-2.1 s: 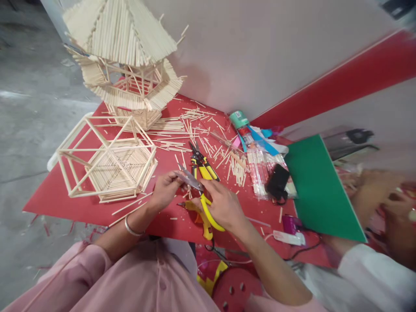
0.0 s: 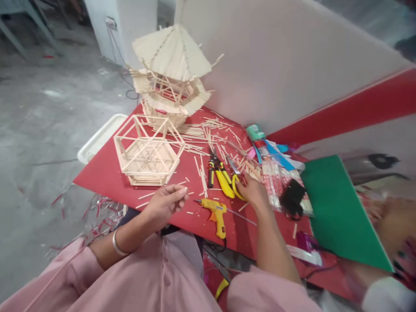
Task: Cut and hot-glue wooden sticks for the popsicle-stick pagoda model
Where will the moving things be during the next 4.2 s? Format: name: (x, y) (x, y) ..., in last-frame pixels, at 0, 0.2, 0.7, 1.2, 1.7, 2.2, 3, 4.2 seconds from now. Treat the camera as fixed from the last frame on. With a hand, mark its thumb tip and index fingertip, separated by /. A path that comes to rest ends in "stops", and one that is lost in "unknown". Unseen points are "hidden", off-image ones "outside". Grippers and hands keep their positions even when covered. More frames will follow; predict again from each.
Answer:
short wooden stick piece: (185, 189) (155, 192) (137, 193) (137, 192) (134, 186) (137, 188) (136, 185) (135, 184)
left hand: (187, 190)/(184, 192) (158, 192)/(155, 200) (137, 190)/(131, 202) (134, 190)/(135, 196) (133, 185)/(136, 194) (133, 194)/(140, 196) (132, 192)/(135, 189) (133, 189)/(131, 191)
right hand: (238, 176)/(237, 172) (210, 186)/(207, 184) (138, 194)/(135, 188) (141, 195)/(140, 197) (138, 188)/(135, 187) (139, 188)/(139, 191) (141, 182)/(142, 184) (138, 183)/(141, 185)

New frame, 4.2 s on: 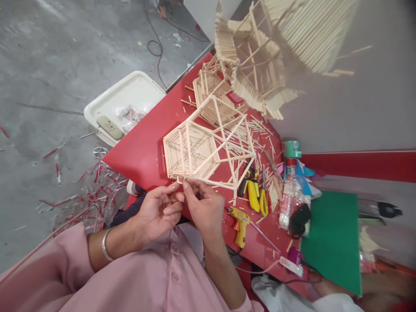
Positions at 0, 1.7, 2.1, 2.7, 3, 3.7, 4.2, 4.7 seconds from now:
yellow hot glue gun: (240, 219) (237, 216) (249, 220) (223, 201) (217, 201) (188, 201) (221, 201) (230, 202)
short wooden stick piece: (180, 181) hidden (185, 181) (187, 184) (188, 187) (185, 188) (183, 188) (187, 191)
left hand: (176, 186)/(179, 192) (185, 180)/(175, 186) (184, 180)/(182, 183) (184, 182)/(186, 183) (187, 185)/(186, 184) (194, 187)/(189, 185) (187, 193)/(182, 189) (189, 194)/(183, 191)
right hand: (185, 182)/(184, 183) (240, 234)/(245, 225) (242, 230)/(245, 227) (219, 214)/(219, 213) (210, 211)/(209, 205) (186, 210)/(188, 199) (214, 209)/(213, 206) (215, 207)/(222, 212)

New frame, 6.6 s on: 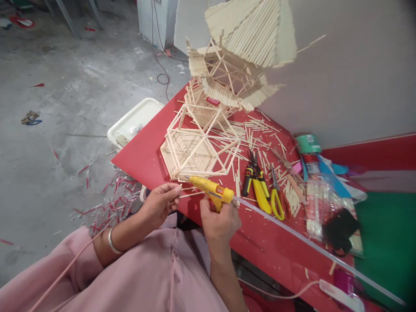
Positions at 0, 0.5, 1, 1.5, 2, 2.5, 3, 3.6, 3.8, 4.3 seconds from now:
yellow hot glue gun: (214, 191) (215, 191) (214, 192) (215, 198) (212, 198) (213, 196) (212, 197) (238, 218) stops
short wooden stick piece: (180, 186) (180, 186) (179, 186) (178, 185) (178, 186) (179, 186) (179, 187) (183, 189) (183, 190) (184, 194)
left hand: (184, 187)/(180, 191) (185, 187)/(179, 191) (184, 186)/(179, 190) (182, 186)/(177, 190) (183, 187)/(178, 191) (184, 188)/(178, 192) (184, 188)/(178, 192) (189, 190)/(181, 198) (188, 191)/(182, 198) (186, 195)/(183, 201)
right hand: (211, 195)/(216, 199) (213, 195)/(216, 201) (213, 196)/(216, 202) (213, 201)/(218, 203) (212, 202)/(217, 203) (214, 201)/(218, 202) (212, 201)/(217, 203) (233, 223)/(243, 226) (219, 218)/(216, 214) (188, 196)/(184, 196)

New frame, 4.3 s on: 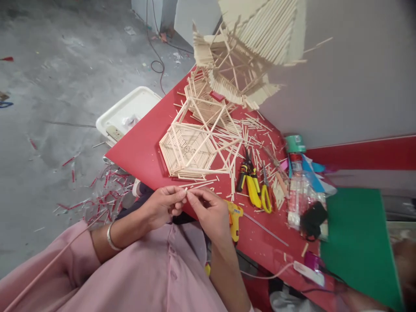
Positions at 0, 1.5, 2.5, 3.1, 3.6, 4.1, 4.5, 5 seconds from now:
short wooden stick piece: (186, 191) (181, 179) stops
left hand: (188, 192)/(184, 198) (178, 177)/(179, 181) (177, 174)/(178, 178) (177, 175)/(179, 180) stops
right hand: (189, 193)/(185, 193) (186, 176)/(186, 178) (187, 176)/(187, 182) stops

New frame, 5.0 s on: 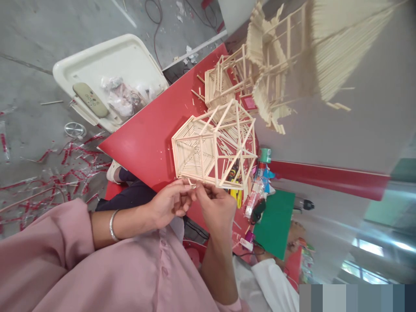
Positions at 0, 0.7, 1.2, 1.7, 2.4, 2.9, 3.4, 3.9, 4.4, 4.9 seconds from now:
left hand: (193, 188)/(192, 187) (193, 188)/(193, 187) (193, 188)/(193, 185) (192, 187)/(191, 184) (195, 185)/(191, 188) (197, 185)/(191, 191) (198, 184)/(192, 193) (198, 185)/(192, 193) (195, 191)/(196, 190) (194, 204)/(191, 202)
right hand: (199, 184)/(196, 185) (198, 183)/(194, 187) (197, 182)/(194, 186) (201, 187)/(194, 190) (201, 190)/(197, 180) (200, 190)/(194, 179) (199, 190)/(193, 180) (198, 190)/(193, 179) (209, 203)/(203, 194) (210, 213)/(204, 209)

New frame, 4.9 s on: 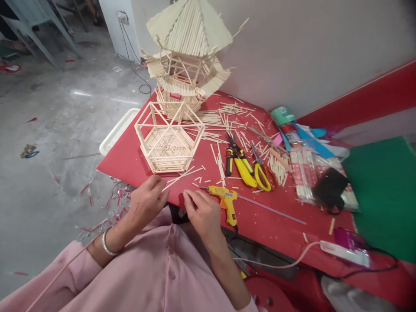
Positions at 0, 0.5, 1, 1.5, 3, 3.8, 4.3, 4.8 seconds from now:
left hand: (170, 190)/(168, 189) (191, 180)/(190, 186) (187, 186)/(185, 190) (191, 183)/(192, 184) (205, 161)/(208, 162) (213, 163)/(211, 165) (208, 178)/(209, 181) (207, 163)/(210, 166)
right hand: (187, 194)/(182, 193) (222, 191)/(216, 188) (222, 145)/(219, 146) (222, 132)/(218, 134) (245, 211)/(238, 205) (232, 212)/(224, 205) (250, 180)/(248, 173) (232, 165)/(228, 162)

